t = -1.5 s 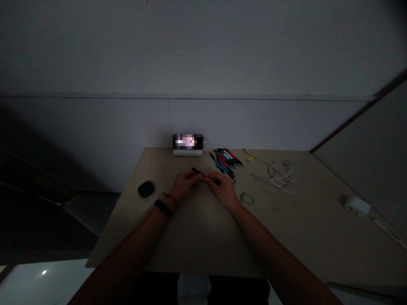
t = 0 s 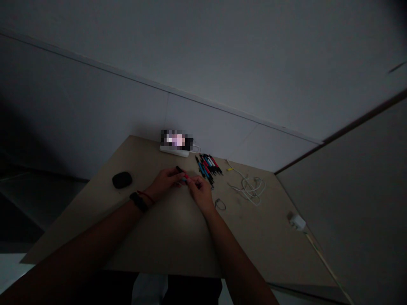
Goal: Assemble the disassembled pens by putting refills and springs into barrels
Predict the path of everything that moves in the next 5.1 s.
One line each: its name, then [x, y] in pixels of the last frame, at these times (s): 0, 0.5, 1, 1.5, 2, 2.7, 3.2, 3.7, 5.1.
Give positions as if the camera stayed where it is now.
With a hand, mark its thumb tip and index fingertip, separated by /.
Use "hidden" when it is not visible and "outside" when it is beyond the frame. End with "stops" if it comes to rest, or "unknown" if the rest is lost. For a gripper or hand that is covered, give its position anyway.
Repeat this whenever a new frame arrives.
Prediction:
left hand: [186, 176]/[185, 176] [185, 171]/[187, 172] [183, 171]/[185, 173] [183, 170]/[185, 172] [183, 169]/[184, 171] [182, 167]/[184, 170] stops

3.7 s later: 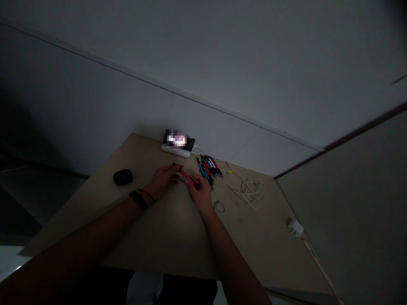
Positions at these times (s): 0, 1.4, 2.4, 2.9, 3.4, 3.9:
right hand: [187, 181]/[187, 179] [192, 177]/[188, 182] [190, 179]/[187, 180] [187, 181]/[187, 180] [191, 179]/[185, 186] [188, 179]/[186, 191]

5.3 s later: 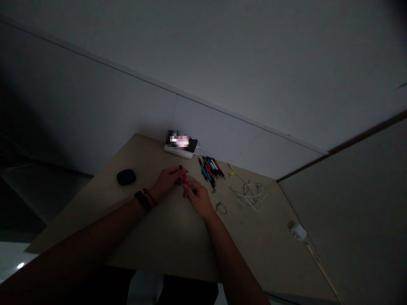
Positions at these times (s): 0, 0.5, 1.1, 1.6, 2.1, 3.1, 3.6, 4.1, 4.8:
red pen with black grip: [183, 176] [183, 176] [184, 176] [184, 176] [185, 176] [185, 173] [184, 172] [166, 169] [166, 163]
red pen barrel with black end: [189, 186] [189, 186] [189, 186] [188, 188] [189, 189] [191, 186] [190, 186] [209, 174] [210, 174]
left hand: [187, 170]/[188, 174] [187, 170]/[188, 174] [187, 170]/[188, 175] [187, 171]/[187, 176] [188, 170]/[189, 173] [188, 171]/[189, 173] [187, 169]/[186, 174] [170, 160]/[171, 167] [173, 160]/[172, 162]
right hand: [184, 185]/[183, 192] [184, 185]/[183, 192] [184, 185]/[184, 190] [186, 184]/[184, 194] [189, 183]/[184, 192] [191, 181]/[187, 188] [191, 181]/[187, 188] [208, 175]/[202, 179] [206, 176]/[201, 179]

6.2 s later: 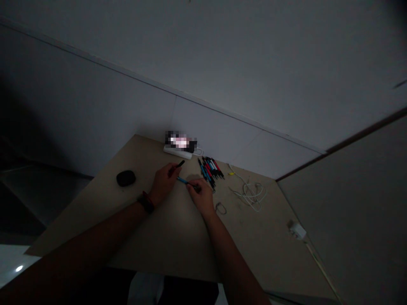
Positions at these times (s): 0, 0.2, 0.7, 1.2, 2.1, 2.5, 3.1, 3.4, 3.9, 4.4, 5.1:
blue pen with black grip: [184, 181] [184, 181] [184, 181] [184, 182] [184, 182] [185, 182] [189, 175] [191, 177] [176, 200] stops
red pen barrel with black end: [196, 188] [196, 188] [197, 188] [196, 188] [196, 189] [195, 189] [202, 183] [206, 180] [195, 187] hidden hidden
right hand: [188, 185]/[188, 185] [188, 185]/[187, 185] [188, 185]/[187, 186] [188, 187]/[186, 186] [188, 186]/[187, 186] [187, 187]/[186, 186] [195, 181]/[194, 183] [202, 175]/[200, 178] [186, 184]/[186, 183] [201, 188]/[201, 187] [214, 193]/[212, 191]

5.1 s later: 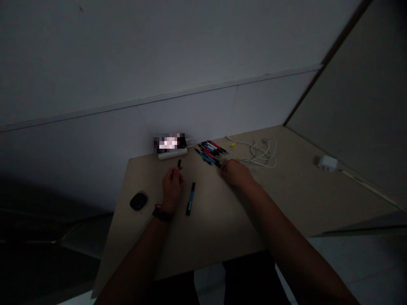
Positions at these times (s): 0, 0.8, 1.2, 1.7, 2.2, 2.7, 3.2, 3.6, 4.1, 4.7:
red pen with black grip: [177, 169] [188, 174] [192, 175] [192, 175] [191, 174] [192, 177] [190, 176] [192, 178] stops
left hand: [177, 166]/[183, 169] [192, 174]/[193, 174] [196, 177]/[196, 175] [195, 178]/[196, 175] [195, 177]/[195, 176] [196, 179]/[196, 176] [194, 177]/[195, 174] [197, 180]/[197, 177] [197, 180]/[198, 178] [196, 178]/[196, 189]
right hand: [224, 172]/[221, 172] [201, 164]/[199, 167] [200, 166]/[198, 169] [200, 166]/[198, 168] [200, 166]/[197, 169] [198, 167]/[204, 177] [199, 168]/[202, 175] [200, 168]/[209, 180] [198, 167]/[207, 176] [197, 170]/[208, 181]

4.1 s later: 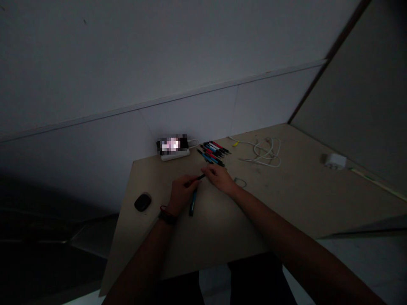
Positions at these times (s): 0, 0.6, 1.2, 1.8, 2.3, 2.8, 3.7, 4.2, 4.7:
red pen with black grip: [195, 180] [196, 182] [196, 180] [197, 169] [191, 172] [190, 173] [190, 174] [190, 174] hidden
blue pen with black grip: [193, 200] [193, 200] [193, 200] [193, 200] [192, 186] [196, 184] [195, 183] [195, 185] [197, 182]
left hand: [200, 181]/[200, 178] [199, 179]/[199, 189] [200, 182]/[197, 183] [199, 182]/[185, 170] [200, 185]/[196, 185] [203, 184]/[202, 182] [202, 182]/[206, 181] [203, 184]/[210, 191] [202, 182]/[205, 181]
right hand: [201, 168]/[210, 177] [199, 171]/[211, 181] [200, 170]/[212, 181] [207, 163]/[213, 175] [203, 171]/[208, 178] [200, 172]/[210, 185] stops

